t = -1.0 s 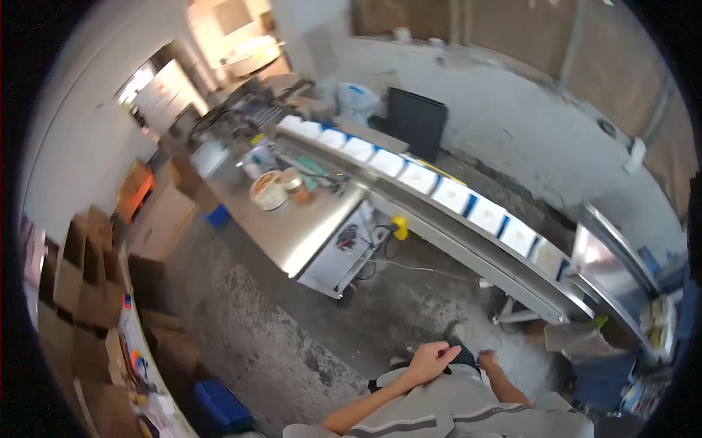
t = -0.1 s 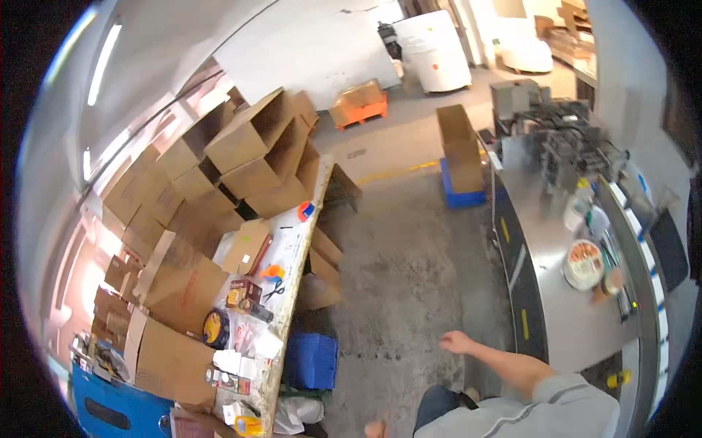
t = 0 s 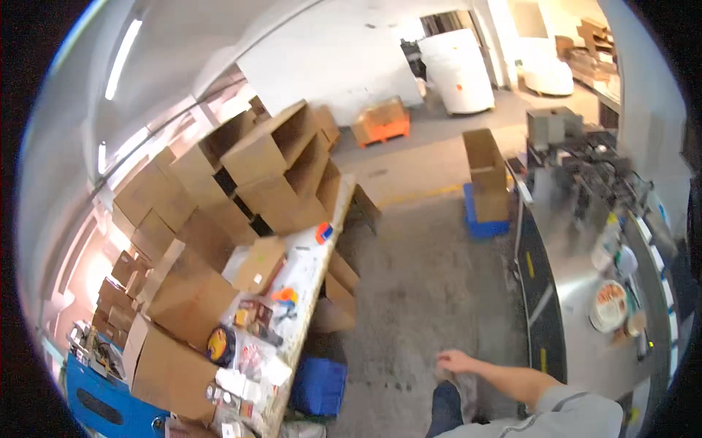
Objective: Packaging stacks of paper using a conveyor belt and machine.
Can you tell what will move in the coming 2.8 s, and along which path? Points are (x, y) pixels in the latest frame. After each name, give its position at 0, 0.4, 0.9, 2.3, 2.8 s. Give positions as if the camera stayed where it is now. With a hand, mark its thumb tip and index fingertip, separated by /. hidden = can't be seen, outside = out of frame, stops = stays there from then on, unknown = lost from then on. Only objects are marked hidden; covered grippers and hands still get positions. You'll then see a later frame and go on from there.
left hand: (383, 424)/(377, 420) (388, 352)/(384, 351) (387, 243)/(386, 246) (408, 142)/(406, 147) (422, 135)/(422, 138)
right hand: (441, 365)/(440, 359) (506, 346)/(506, 342) (472, 304)/(474, 305) (432, 144)/(439, 151) (441, 126)/(443, 129)

